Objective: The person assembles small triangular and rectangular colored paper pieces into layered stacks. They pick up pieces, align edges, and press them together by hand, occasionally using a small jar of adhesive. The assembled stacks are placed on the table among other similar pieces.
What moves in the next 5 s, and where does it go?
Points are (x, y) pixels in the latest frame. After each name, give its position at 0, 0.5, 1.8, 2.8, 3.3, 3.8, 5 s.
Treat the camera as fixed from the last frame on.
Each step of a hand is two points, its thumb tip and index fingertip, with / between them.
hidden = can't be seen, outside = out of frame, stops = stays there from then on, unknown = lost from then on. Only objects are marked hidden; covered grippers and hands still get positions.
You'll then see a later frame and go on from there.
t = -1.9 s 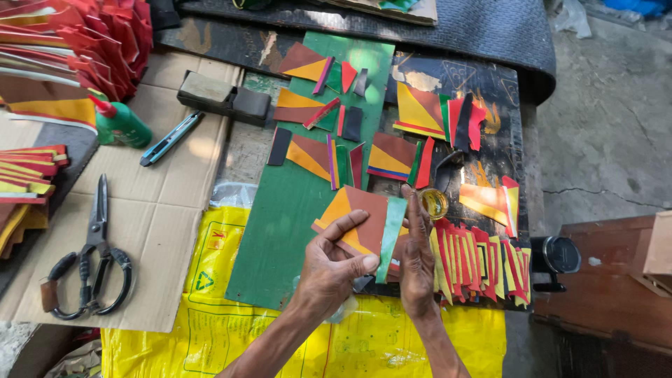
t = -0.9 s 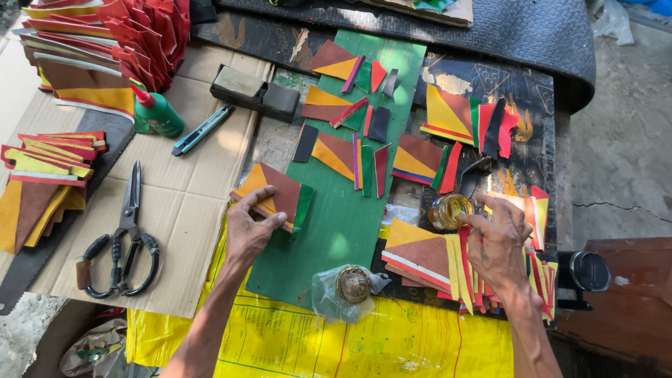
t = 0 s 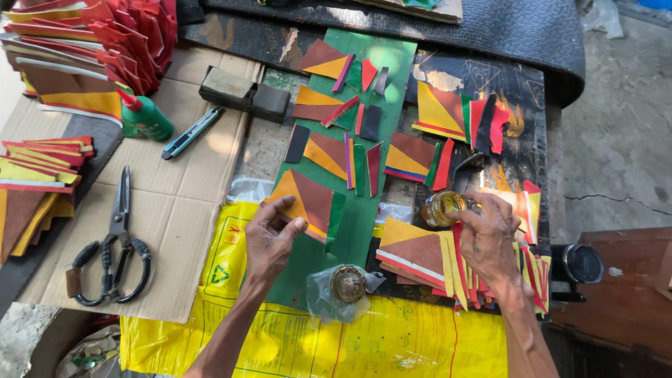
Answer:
brown and yellow patchwork panel with green edge: (306, 204) (270, 205) (298, 197) (303, 204) stops
long red triangular piece: (477, 117) (477, 117) (477, 117) (477, 117) (477, 117) (477, 117) (469, 95)
left hand: (303, 222)/(293, 200) (267, 218)/(256, 200) (300, 216)/(282, 191) (427, 161)/(426, 140) (486, 136)/(489, 111) (486, 135)/(490, 112) (467, 83)/(465, 77)
right hand: (470, 228)/(451, 217) (469, 227)/(450, 217) (472, 228)/(452, 217) (544, 147)/(563, 113) (513, 144)/(536, 109) (522, 145)/(538, 116) (513, 136)/(521, 108)

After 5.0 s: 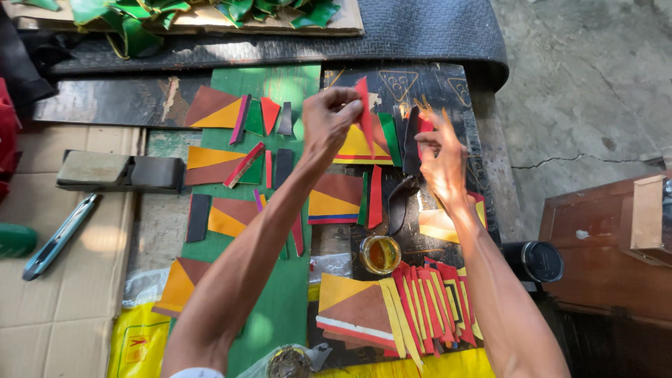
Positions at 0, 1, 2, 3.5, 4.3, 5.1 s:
long red triangular piece: (365, 113) (291, 298) (302, 313) (304, 331) (307, 304) (298, 295)
left hand: (360, 101)/(358, 93) (293, 313)/(290, 267) (305, 331)/(304, 274) (306, 347)/(308, 281) (311, 332)/(307, 277) (312, 325)/(294, 262)
right hand: (424, 145)/(426, 115) (405, 261)/(376, 249) (391, 264)/(376, 262) (324, 347)/(316, 307) (329, 351)/(327, 298) (319, 360)/(320, 310)

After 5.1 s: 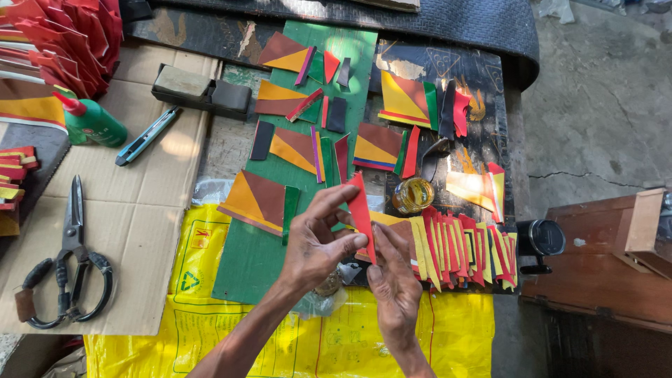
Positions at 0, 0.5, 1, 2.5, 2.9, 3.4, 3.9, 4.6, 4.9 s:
long red triangular piece: (360, 211) (359, 211) (355, 209) (337, 227) (346, 230) (363, 240) stops
left hand: (367, 241)/(355, 188) (367, 239)/(354, 185) (364, 231)/(345, 184) (334, 237)/(335, 212) (343, 241)/(352, 215) (360, 249)/(371, 214) stops
right hand: (373, 267)/(375, 229) (368, 266)/(376, 230) (369, 254)/(378, 244) (447, 210)/(421, 196) (441, 208)/(421, 202) (396, 235)/(399, 208) (386, 238)/(394, 203) (378, 246)/(382, 208) (383, 237)/(389, 199)

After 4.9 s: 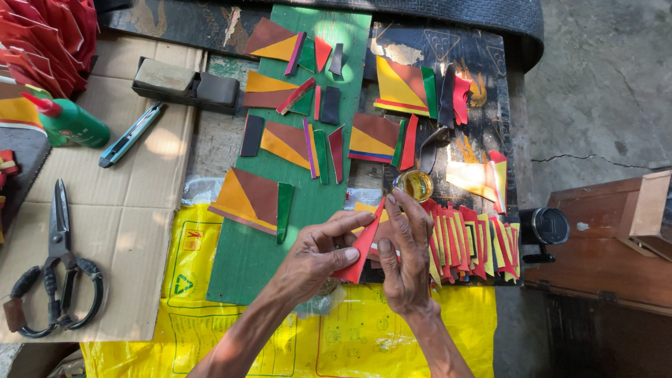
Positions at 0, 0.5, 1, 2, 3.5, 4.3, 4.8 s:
long red triangular piece: (361, 247) (357, 239) (362, 229) (358, 225) (343, 212) (316, 225) (308, 209)
left hand: (357, 258)/(371, 219) (356, 248)/(366, 208) (361, 244)/(365, 198) (358, 240)/(360, 194) (344, 223)/(335, 178) (317, 241)/(293, 187) (287, 213)/(259, 174)
right hand: (384, 242)/(389, 201) (398, 259)/(380, 233) (371, 258)/(377, 211) (372, 262)/(372, 217) (352, 274)/(358, 238) (323, 237)/(347, 187) (340, 206)/(374, 171)

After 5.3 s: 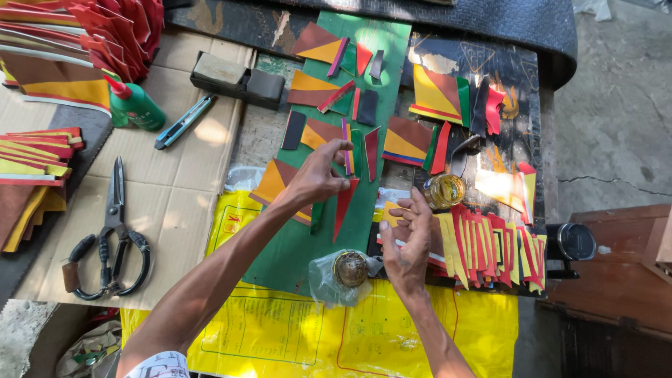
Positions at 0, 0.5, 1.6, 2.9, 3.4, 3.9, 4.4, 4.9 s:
long red triangular piece: (343, 205) (334, 206) (349, 193) (330, 209) stops
left hand: (349, 184)/(351, 145) (333, 181)/(358, 148) (330, 199)/(303, 171) (322, 231)/(326, 191) (319, 230)/(335, 199) (328, 203)/(332, 188) (323, 200)/(328, 186) (321, 204)/(326, 184)
right hand: (383, 225)/(414, 193) (355, 224)/(370, 184) (357, 200)/(387, 179) (327, 207)/(359, 176) (474, 180)/(487, 166) (492, 140)/(531, 133) (480, 141)/(515, 136) (489, 136)/(526, 122)

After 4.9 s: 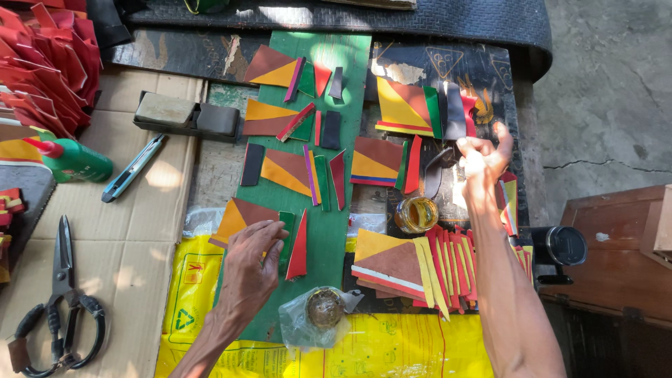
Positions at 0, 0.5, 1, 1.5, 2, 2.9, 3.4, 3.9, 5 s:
long black strip: (455, 110) (453, 114) (453, 113) (469, 79) (379, 179) (321, 243) stops
left hand: (280, 246)/(282, 225) (279, 248)/(279, 228) (279, 248)/(281, 229) (277, 247)/(278, 227) (255, 246)/(254, 228) (239, 270)/(233, 251) (268, 276)/(259, 258) (289, 282)/(281, 281) (303, 214)/(309, 215)
right hand: (460, 142)/(497, 123) (462, 143)/(497, 123) (462, 137)/(497, 118) (481, 112)/(523, 88) (403, 222)/(438, 185) (331, 281)/(353, 241) (337, 279)/(362, 235) stops

